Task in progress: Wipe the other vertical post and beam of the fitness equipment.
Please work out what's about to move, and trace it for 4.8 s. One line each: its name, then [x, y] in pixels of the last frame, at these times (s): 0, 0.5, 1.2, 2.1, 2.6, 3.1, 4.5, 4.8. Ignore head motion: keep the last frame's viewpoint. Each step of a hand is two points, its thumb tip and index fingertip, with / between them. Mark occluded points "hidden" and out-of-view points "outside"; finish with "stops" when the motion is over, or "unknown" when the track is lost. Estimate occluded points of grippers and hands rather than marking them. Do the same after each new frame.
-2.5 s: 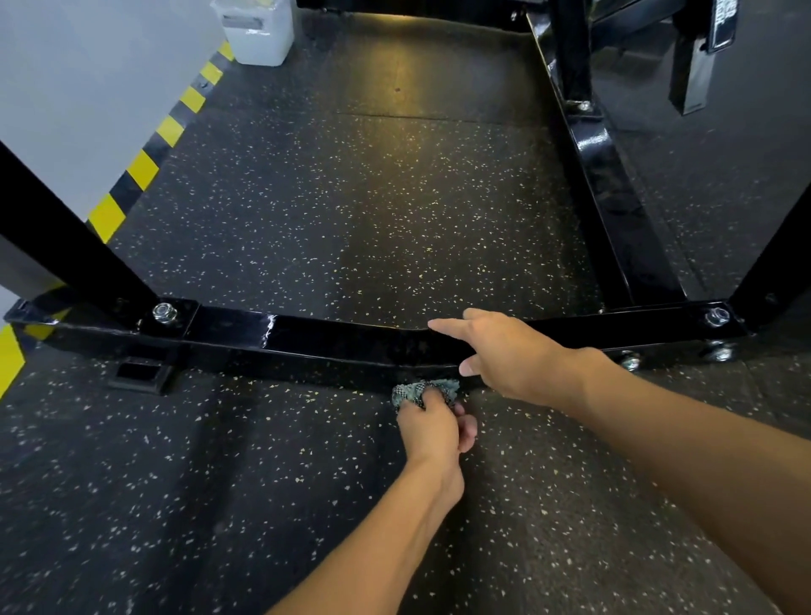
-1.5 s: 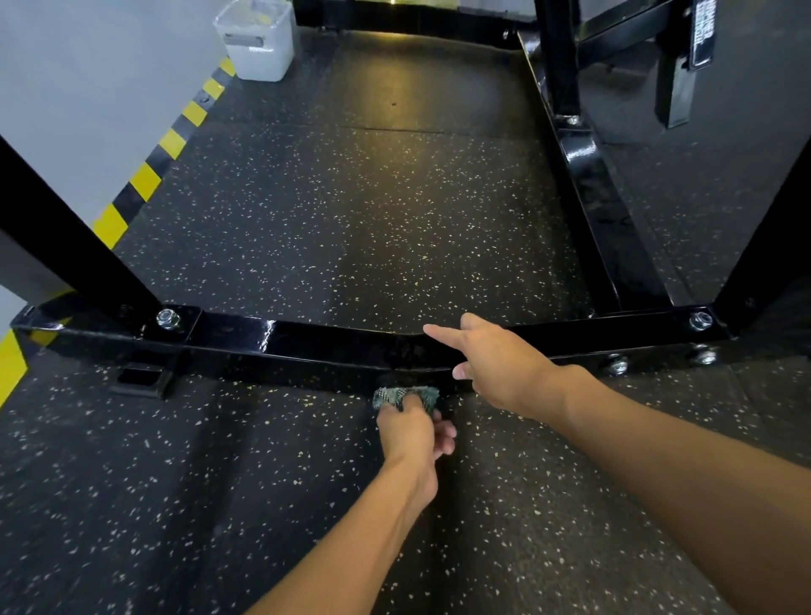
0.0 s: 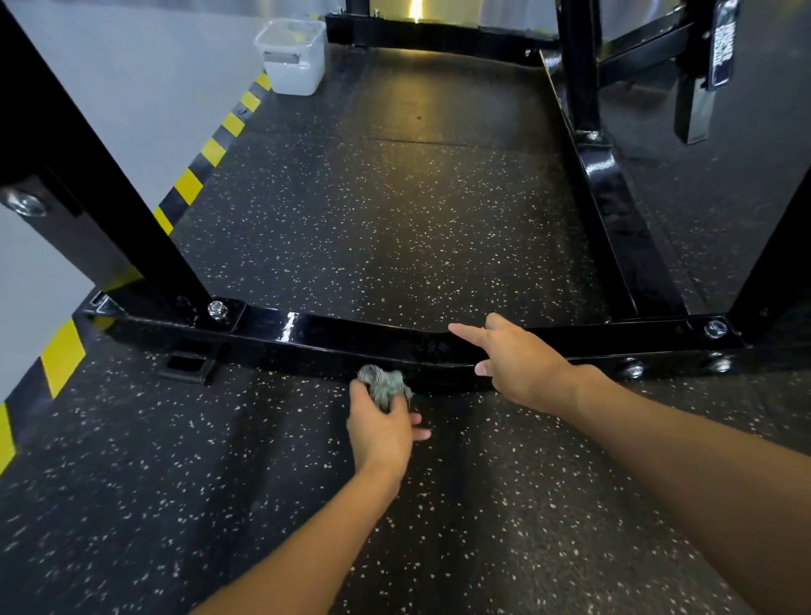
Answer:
grey-green cleaning cloth: [384, 384] [414, 404] [469, 398] [416, 387] [407, 383] [361, 382] [295, 358] [278, 357]
left hand: [393, 393]/[383, 379] [412, 418]/[415, 385] [476, 401]/[471, 397] [413, 385]/[403, 376] [403, 382]/[390, 371] [367, 382]/[355, 373] [298, 361]/[302, 352] [276, 359]/[285, 354]
right hand: [482, 362]/[451, 316] [417, 413]/[421, 394] [483, 358]/[463, 317] [439, 339]/[409, 319] [435, 344]/[403, 321] [410, 335]/[395, 321] [298, 306]/[291, 310] [291, 313]/[276, 307]

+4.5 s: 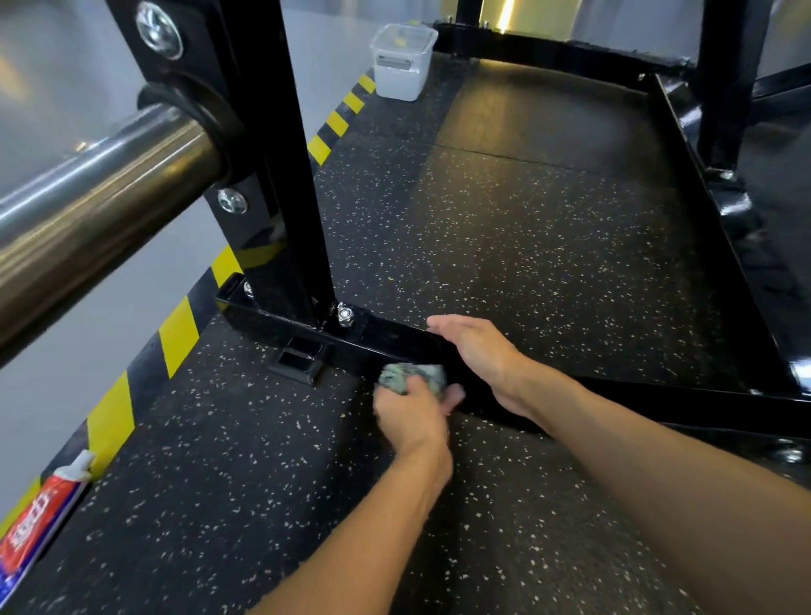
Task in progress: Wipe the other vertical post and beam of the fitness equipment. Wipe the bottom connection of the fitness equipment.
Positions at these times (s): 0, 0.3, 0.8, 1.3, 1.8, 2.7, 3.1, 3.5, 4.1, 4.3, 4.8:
grey-green cleaning cloth: [412, 377] [394, 372] [381, 375] [348, 363] [313, 349] [245, 328] [348, 346] [241, 318] [399, 353] [412, 308] hidden
left hand: [416, 381]/[417, 371] [393, 374]/[399, 370] [376, 376]/[387, 373] [339, 365]/[352, 360] [305, 347]/[313, 345] [235, 332]/[228, 323] [341, 348]/[339, 344] [232, 323]/[231, 319] [401, 360]/[406, 352] [426, 333]/[445, 329] unknown
right hand: [432, 327]/[417, 327] [420, 332]/[401, 322] [381, 312]/[361, 300] [374, 313]/[354, 294] [359, 315]/[339, 286] [360, 320]/[339, 285] [389, 321]/[352, 294] [388, 348]/[357, 295] [409, 362]/[399, 351] [452, 335]/[443, 307] unknown

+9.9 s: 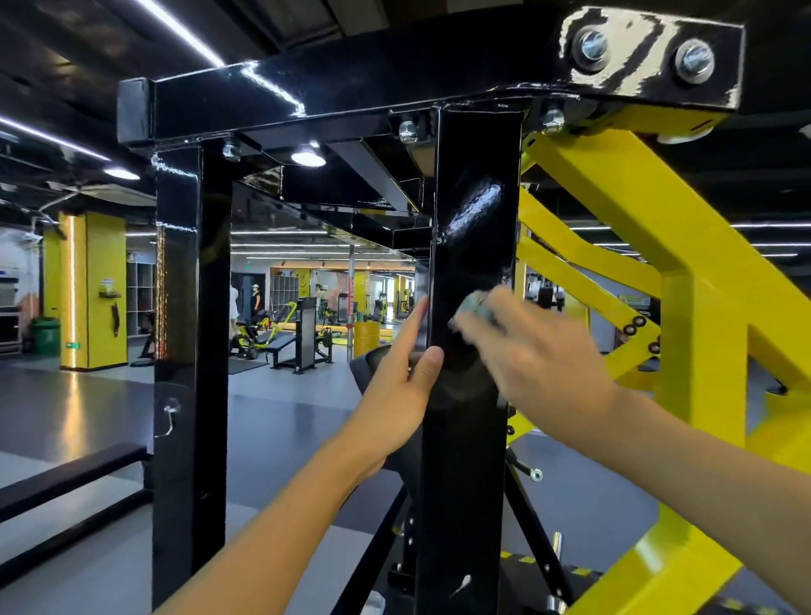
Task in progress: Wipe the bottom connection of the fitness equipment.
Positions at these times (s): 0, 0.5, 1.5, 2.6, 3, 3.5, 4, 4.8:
grey-green cleaning cloth: [474, 308] [463, 283] [479, 384] [478, 452] [473, 401] [489, 444] [457, 465] [468, 508]
left hand: [445, 340]/[427, 291] [450, 371]/[430, 315] [448, 410]/[427, 351] [447, 472]/[423, 398] [444, 481]/[420, 408] [445, 488]/[422, 414] [444, 514]/[424, 439] [437, 544]/[422, 466]
right hand: [493, 334]/[471, 318] [477, 316]/[457, 295] [505, 402]/[477, 387] [496, 466]/[472, 442] [480, 426]/[465, 403] [499, 463]/[485, 443] [474, 484]/[458, 477] [479, 522]/[467, 511]

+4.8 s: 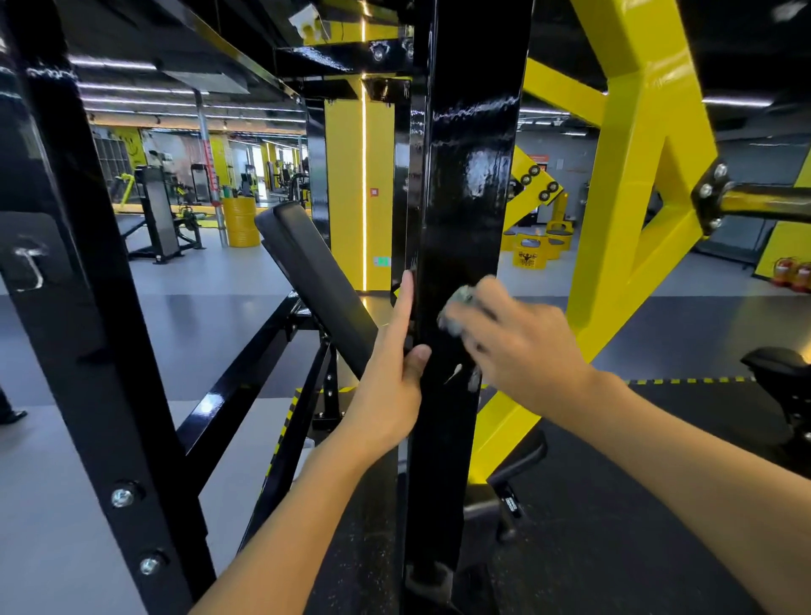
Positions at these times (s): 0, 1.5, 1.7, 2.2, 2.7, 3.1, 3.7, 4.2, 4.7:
grey-green cleaning cloth: [459, 308] [458, 366] [457, 377] [487, 392] [471, 427] [481, 375] [465, 343] [463, 360] [417, 378]
left hand: [427, 347]/[408, 278] [423, 379]/[407, 305] [424, 378]/[407, 304] [414, 389]/[407, 327] [461, 431]/[461, 416] [457, 389]/[468, 377] [422, 400]/[408, 315] [421, 416]/[408, 323] [426, 429]/[409, 334]
right hand: [471, 317]/[458, 311] [460, 375]/[452, 362] [459, 385]/[450, 368] [473, 379]/[470, 372] [491, 425]/[475, 398] [483, 397]/[477, 358] [477, 355]/[466, 340] [474, 368]/[466, 362] [436, 381]/[426, 375]

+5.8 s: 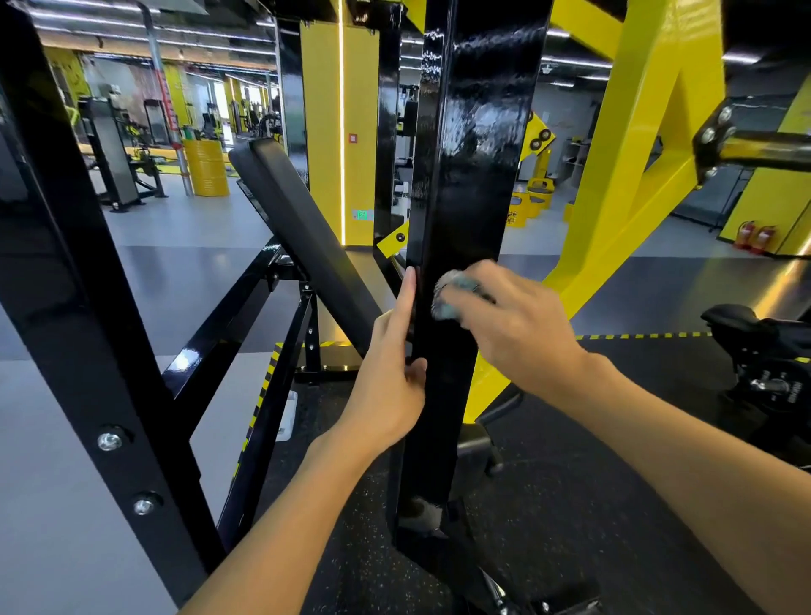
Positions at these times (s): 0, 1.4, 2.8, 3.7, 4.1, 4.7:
grey-green cleaning cloth: [455, 293] [464, 385] [427, 354] [402, 406] [439, 394] [441, 414]
left hand: [427, 362]/[407, 271] [451, 380]/[467, 390] [427, 345]/[443, 313] [412, 426]/[410, 390] [412, 441]/[397, 404] [415, 456]/[401, 420]
right hand: [466, 299]/[453, 289] [458, 374]/[446, 350] [448, 367]/[431, 349] [421, 414]/[394, 401] [458, 404]/[444, 384] [455, 425]/[444, 413]

